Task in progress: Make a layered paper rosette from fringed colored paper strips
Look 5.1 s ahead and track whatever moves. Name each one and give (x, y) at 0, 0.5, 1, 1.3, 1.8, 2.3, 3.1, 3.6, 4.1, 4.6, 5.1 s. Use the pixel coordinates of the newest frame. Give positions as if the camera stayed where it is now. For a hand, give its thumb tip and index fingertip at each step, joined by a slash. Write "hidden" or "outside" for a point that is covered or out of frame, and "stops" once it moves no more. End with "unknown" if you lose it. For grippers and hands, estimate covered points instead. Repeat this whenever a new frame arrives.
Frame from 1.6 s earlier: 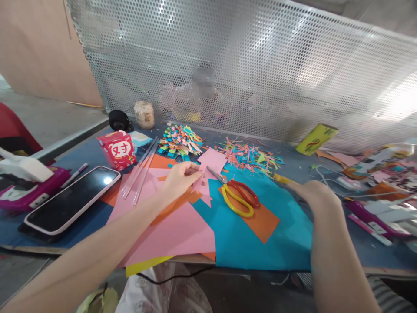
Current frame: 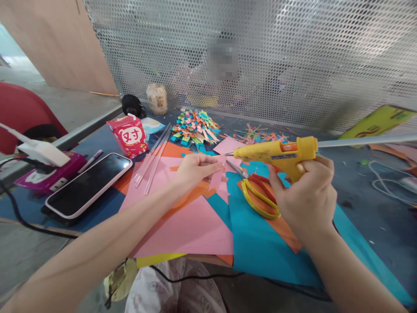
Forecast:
yellow hot glue gun: (281, 154) (282, 155) (281, 156) (280, 156) (288, 148) (324, 182) (333, 193) stops
small pink paper ribbon strip: (220, 164) (220, 165) (222, 165) (222, 165) (220, 165) (217, 166) (227, 170) (225, 170) (226, 165) (251, 150) (226, 176)
orange, teal and pink paper rosette: hidden hidden hidden hidden hidden hidden (199, 162) (198, 164) (200, 165) (203, 154) (214, 150)
left hand: (223, 164)/(222, 167) (223, 165)/(223, 167) (223, 167)/(222, 169) (223, 165)/(222, 167) (227, 161)/(220, 165) (228, 161)/(220, 163) (206, 160)/(202, 149) (201, 165)/(189, 154) (205, 171)/(197, 149) (209, 150)/(202, 144) (215, 142)/(207, 140)
right hand: (271, 171)/(288, 160) (273, 172)/(288, 162) (272, 172)/(286, 164) (275, 172)/(289, 163) (282, 162)/(298, 154) (323, 177)/(328, 180) (227, 164)/(228, 172) (223, 171)/(223, 176) (227, 166)/(225, 166) (245, 154)/(246, 160) (223, 171)/(222, 170)

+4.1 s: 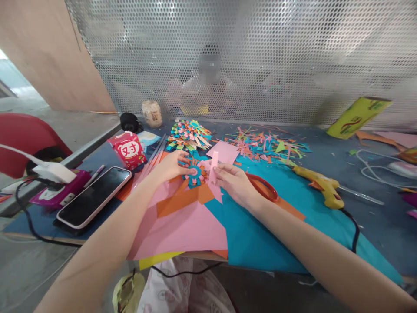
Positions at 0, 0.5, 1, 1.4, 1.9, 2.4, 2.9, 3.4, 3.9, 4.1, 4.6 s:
small pink paper ribbon strip: (214, 167) (233, 151) (215, 177) (215, 189) stops
orange, teal and pink paper rosette: (194, 170) (193, 159) (200, 155) (204, 157) (203, 158) stops
left hand: (198, 174)/(190, 156) (197, 156)/(192, 151) (200, 148)/(194, 147) (204, 151)/(202, 149) (203, 152)/(200, 148) (204, 154)/(201, 150) (204, 155)/(202, 150) (206, 155)/(203, 151) (205, 155)/(202, 151) (207, 156)/(203, 150) (209, 156)/(203, 150)
right hand: (214, 168)/(215, 168) (228, 155)/(231, 161) (212, 173)/(213, 172) (208, 180)/(211, 176) (211, 180)/(211, 176) stops

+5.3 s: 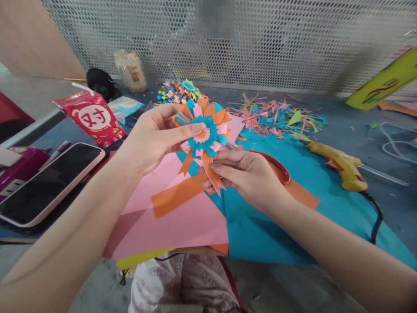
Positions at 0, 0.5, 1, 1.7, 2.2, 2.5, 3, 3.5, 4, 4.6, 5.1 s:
small pink paper ribbon strip: (216, 178) (219, 177) (221, 174) (220, 176) (219, 173) (219, 174) (219, 174) (220, 175) (218, 175) (219, 170) (219, 163)
orange, teal and pink paper rosette: (201, 134) (205, 135) (203, 132) (195, 124) (194, 122) (199, 128) (200, 128) (201, 129) (201, 130) (193, 122) (192, 121)
left hand: (208, 126)/(197, 118) (213, 129)/(199, 121) (203, 125)/(194, 118) (193, 116)/(188, 115) (190, 112)/(190, 115) (199, 118)/(193, 120) (202, 121)/(195, 120) (201, 122)/(194, 119) (202, 122)/(194, 117) (188, 110)/(186, 110) (188, 109)/(192, 110)
right hand: (209, 167)/(210, 162) (209, 160)/(211, 168) (211, 160)/(208, 164) (212, 162)/(204, 159) (213, 161)/(209, 157) (214, 162)/(208, 157) (212, 161)/(210, 156) (212, 159)/(209, 157) (211, 163)/(210, 158) (212, 158)/(208, 153) (213, 156)/(214, 152)

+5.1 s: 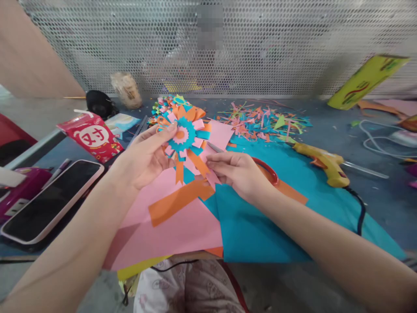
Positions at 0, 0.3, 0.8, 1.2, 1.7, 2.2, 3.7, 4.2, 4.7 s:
small pink paper ribbon strip: (208, 170) (208, 176) (209, 179) (208, 180) (208, 181) (210, 182) hidden hidden hidden
orange, teal and pink paper rosette: (180, 135) (185, 139) (189, 141) (189, 142) (190, 142) (191, 144) (211, 209) (219, 234) (214, 222)
left hand: (176, 126)/(180, 125) (180, 129)/(181, 131) (187, 131)/(186, 132) (193, 132)/(184, 130) (194, 133)/(185, 131) (194, 134)/(185, 131) (201, 213)/(190, 209) (195, 227)/(216, 224) (207, 210)/(221, 199)
right hand: (202, 165)/(203, 161) (203, 166)/(201, 160) (202, 165)/(200, 163) (202, 165)/(202, 163) (200, 168)/(201, 166) (200, 169)/(201, 168) (236, 177)/(215, 174) (243, 186)/(218, 178) (242, 184)/(212, 178)

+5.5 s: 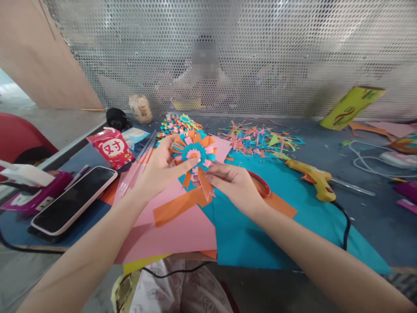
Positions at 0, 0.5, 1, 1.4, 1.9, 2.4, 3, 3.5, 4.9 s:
small pink paper ribbon strip: (206, 184) (205, 182) (204, 183) (208, 185) (211, 184) (208, 181) (207, 180) (205, 176) (205, 174)
orange, teal and pink paper rosette: (194, 156) (191, 152) (191, 153) (197, 159) (200, 161) (193, 153) (193, 154) (188, 150) (184, 147)
left hand: (201, 160)/(189, 142) (199, 157)/(186, 140) (198, 158)/(185, 137) (202, 164)/(189, 141) (204, 167)/(190, 144) (202, 158)/(184, 142) (202, 157)/(185, 142) (195, 148)/(180, 143) (193, 147)/(178, 141)
right hand: (202, 177)/(199, 176) (204, 174)/(200, 175) (203, 176)/(201, 176) (208, 168)/(205, 166) (204, 172)/(205, 169) (203, 175)/(202, 175) (203, 178)/(202, 175) (206, 172)/(202, 173) (204, 171)/(205, 174)

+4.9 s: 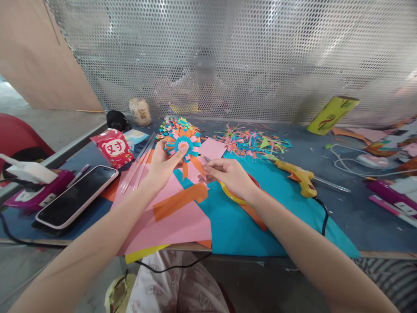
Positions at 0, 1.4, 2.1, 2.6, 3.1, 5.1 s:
orange, teal and pink paper rosette: (183, 147) (188, 149) (187, 150) (177, 157) (181, 162) (179, 170)
left hand: (191, 147)/(177, 141) (198, 165)/(179, 140) (196, 164)/(176, 140) (175, 157)/(177, 148) (171, 164)/(181, 157) (191, 176)/(191, 164)
right hand: (201, 169)/(201, 172) (202, 173)/(202, 174) (203, 172)/(201, 172) (232, 157)/(232, 161) (285, 174)/(297, 184) unknown

